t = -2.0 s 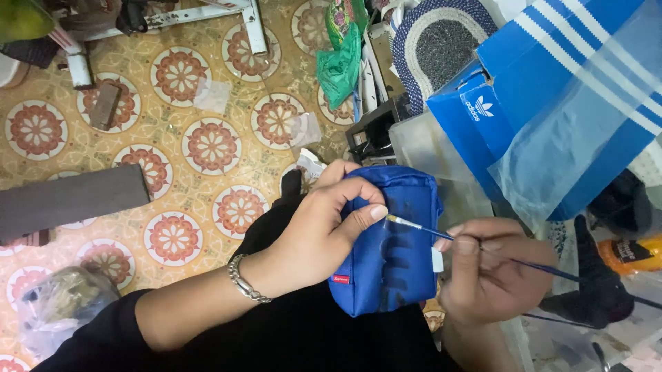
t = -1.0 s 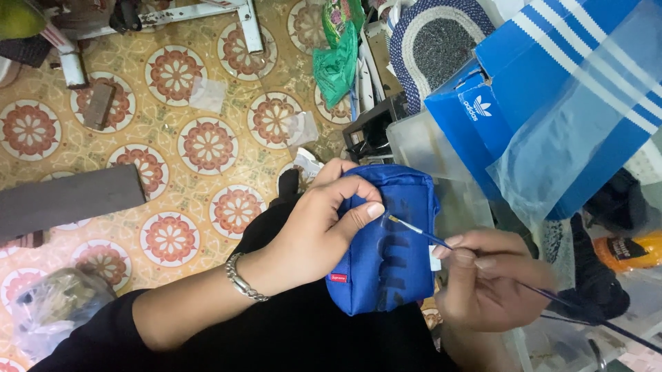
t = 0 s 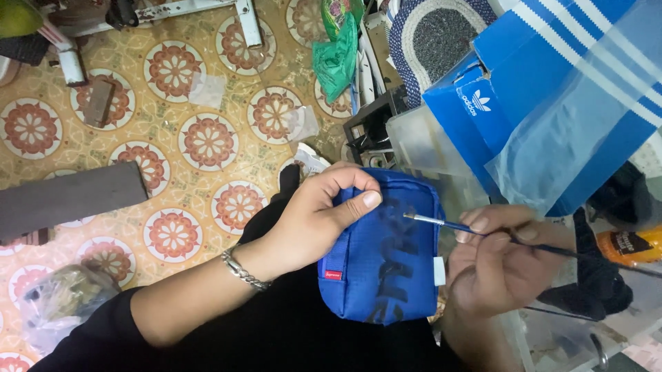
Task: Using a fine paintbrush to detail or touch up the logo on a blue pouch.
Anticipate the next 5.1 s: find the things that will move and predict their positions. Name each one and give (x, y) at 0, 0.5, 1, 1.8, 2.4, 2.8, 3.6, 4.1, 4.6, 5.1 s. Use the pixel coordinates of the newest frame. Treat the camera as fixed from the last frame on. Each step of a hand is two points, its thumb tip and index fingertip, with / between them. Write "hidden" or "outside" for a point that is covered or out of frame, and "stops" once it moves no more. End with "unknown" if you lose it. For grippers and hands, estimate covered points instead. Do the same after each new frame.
blue fabric pouch: (383, 246) (381, 247) (360, 234) (363, 230) (367, 229) (378, 236) (376, 247) stops
fine blue paintbrush: (532, 245) (559, 266) outside outside outside (561, 246) (533, 241) (532, 244) (530, 250) (535, 251)
left hand: (378, 196)/(378, 200) (377, 196)/(377, 197) (348, 175)/(358, 169) (350, 174)/(358, 166) (361, 179)/(365, 166) (374, 184)/(380, 169) (374, 192)/(381, 178) (375, 195)/(383, 181) stops
right hand: (492, 230)/(520, 235) (505, 241)/(547, 258) (649, 171)/(605, 192) (653, 163)/(659, 176) outside (512, 220)/(507, 259) (462, 215)/(485, 228) (466, 216)/(495, 230) (467, 223)/(497, 235) (472, 222)/(503, 235)

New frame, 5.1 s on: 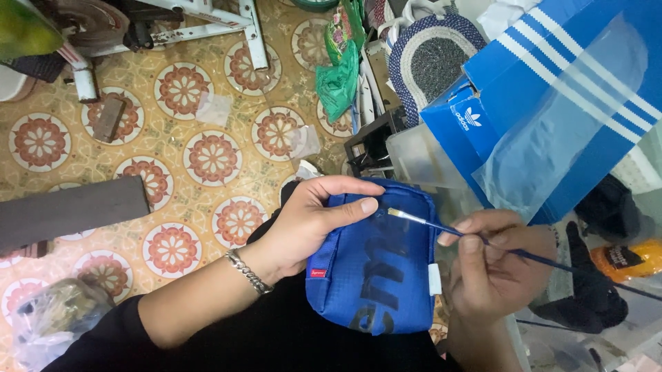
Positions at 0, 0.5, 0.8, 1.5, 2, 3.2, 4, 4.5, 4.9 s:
blue fabric pouch: (373, 257) (359, 213) (343, 197) (330, 200) (344, 191) (334, 206) (365, 199) (368, 203) (362, 203)
fine blue paintbrush: (523, 254) (549, 282) (501, 291) (420, 227) (421, 223) (388, 222) (405, 236) (408, 245) (519, 234)
left hand: (374, 206)/(382, 193) (348, 179)/(363, 163) (325, 166)/(337, 154) (289, 171)/(301, 144) (316, 187)/(309, 158) (334, 213)/(329, 173) (351, 202)/(358, 178) (356, 209)/(359, 185) (351, 201)/(350, 176)
right hand: (466, 228)/(495, 240) (549, 276)/(566, 275) (479, 257)/(463, 227) (353, 210)/(360, 169) (370, 200)/(373, 167) (350, 227)/(354, 189) (365, 204)/(369, 200) (366, 207)/(372, 203) (531, 225)/(501, 179)

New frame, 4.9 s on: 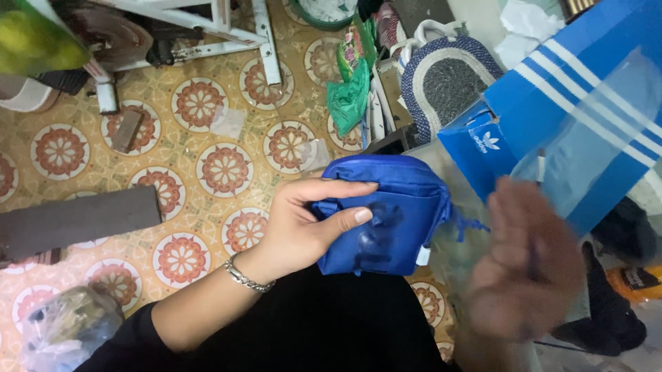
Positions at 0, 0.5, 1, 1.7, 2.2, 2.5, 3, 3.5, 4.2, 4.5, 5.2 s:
blue fabric pouch: (381, 215) (385, 219) (385, 222) (404, 226) (417, 226) (425, 229) (417, 230) (411, 233) (412, 234) (411, 233) (376, 219)
fine blue paintbrush: (536, 248) outside outside outside (644, 309) (563, 296) (550, 292) (547, 295) (546, 293) (546, 289) (459, 277)
left hand: (370, 213)/(370, 189) (372, 215)/(372, 191) (371, 215)/(372, 189) (395, 219)/(396, 193) (406, 219)/(408, 194) (412, 226)/(414, 197) (410, 234)/(412, 205) (409, 237)/(411, 205) (408, 238)/(413, 207) (408, 237)/(414, 208) (377, 196)/(393, 167)
right hand: (548, 240)/(518, 194) (648, 238)/outside (648, 216)/(609, 239) outside (606, 274)/(641, 300) (499, 262)/(538, 280) (494, 262)/(531, 271) (486, 258)/(522, 277) (489, 263)/(523, 273) (488, 260)/(524, 269) (453, 241)/(456, 225)

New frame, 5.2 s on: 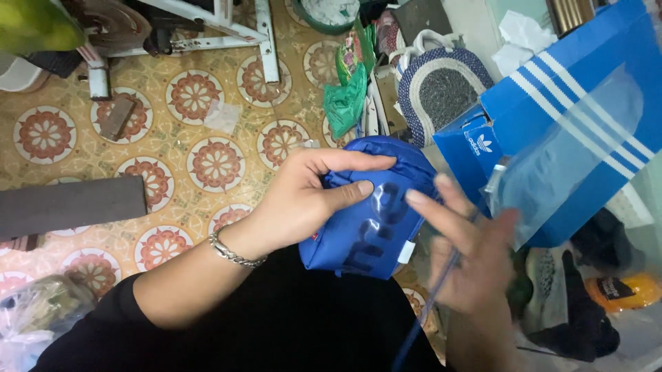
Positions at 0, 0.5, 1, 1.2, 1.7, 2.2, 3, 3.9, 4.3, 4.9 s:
blue fabric pouch: (370, 210) (351, 210) (355, 205) (357, 209) (351, 209) (354, 203) (347, 187) (363, 175) (360, 171) (317, 169)
fine blue paintbrush: (447, 269) (412, 257) (460, 263) (430, 239) (411, 243) (401, 240) (442, 254) (442, 250) (434, 252) (633, 305)
left hand: (373, 188)/(389, 161) (359, 188)/(373, 162) (352, 184)/(364, 156) (358, 189)/(371, 162) (353, 188)/(366, 163) (353, 185)/(364, 156) (328, 163)/(333, 130) (338, 186)/(342, 146) (334, 167)/(341, 160) (288, 171)/(307, 157)
right hand: (443, 234)/(446, 219) (399, 226)/(437, 197) (443, 246)/(439, 203) (398, 222)/(392, 194) (386, 224)/(370, 205) (378, 230)/(360, 202) (415, 211)/(417, 172) (409, 204)/(419, 161) (411, 200)/(416, 160) (619, 272)/(615, 266)

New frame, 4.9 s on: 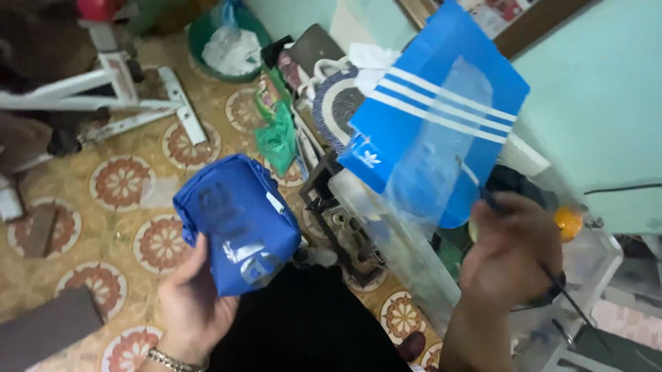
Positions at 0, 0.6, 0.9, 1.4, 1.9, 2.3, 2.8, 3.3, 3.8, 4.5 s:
blue fabric pouch: (237, 223) (282, 232) (287, 234) (292, 222) (279, 219) (276, 222) (275, 223) (272, 225) (258, 226) (244, 228)
fine blue paintbrush: (528, 248) (533, 220) (531, 214) (475, 244) (419, 265) (415, 271) (410, 281) (409, 280) (427, 302) (352, 276)
left hand: (204, 237)/(225, 215) (255, 245)/(264, 225) (260, 248)/(272, 227) (277, 252)/(291, 220) (280, 275)/(256, 210) (279, 281)/(258, 214) (277, 283)/(253, 213) (275, 285)/(251, 215) (265, 283)/(236, 213) (252, 284)/(229, 219)
right hand: (508, 224)/(504, 220) (477, 179)/(465, 192) (482, 174)/(470, 185) (471, 224)/(472, 231) (377, 247)/(374, 269) (380, 254)/(396, 248) (371, 268)/(372, 260) (368, 265)/(371, 261) (403, 284)/(397, 262) (330, 242)/(301, 263)

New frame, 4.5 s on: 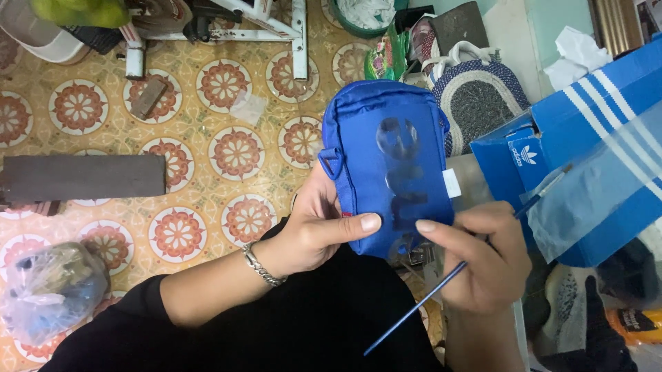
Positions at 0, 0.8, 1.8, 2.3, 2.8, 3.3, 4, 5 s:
blue fabric pouch: (387, 167) (393, 173) (395, 175) (395, 175) (398, 176) (399, 178) (382, 204) (410, 207)
fine blue paintbrush: (467, 260) (563, 263) (523, 260) (526, 267) (530, 275) (546, 286) outside outside
left hand: (376, 220)/(371, 154) (375, 205)/(372, 145) (381, 205)/(387, 157) (380, 205)/(385, 154) (383, 205)/(388, 160) (383, 205)/(391, 163) (360, 208)/(372, 172) (390, 213)/(407, 193)
right hand: (455, 219)/(419, 225) (602, 293)/(555, 251) (478, 238)/(502, 247) (478, 240)/(504, 251) (474, 246)/(506, 252) (495, 260)/(526, 268) (647, 238)/(624, 241) (656, 261)/(653, 295)

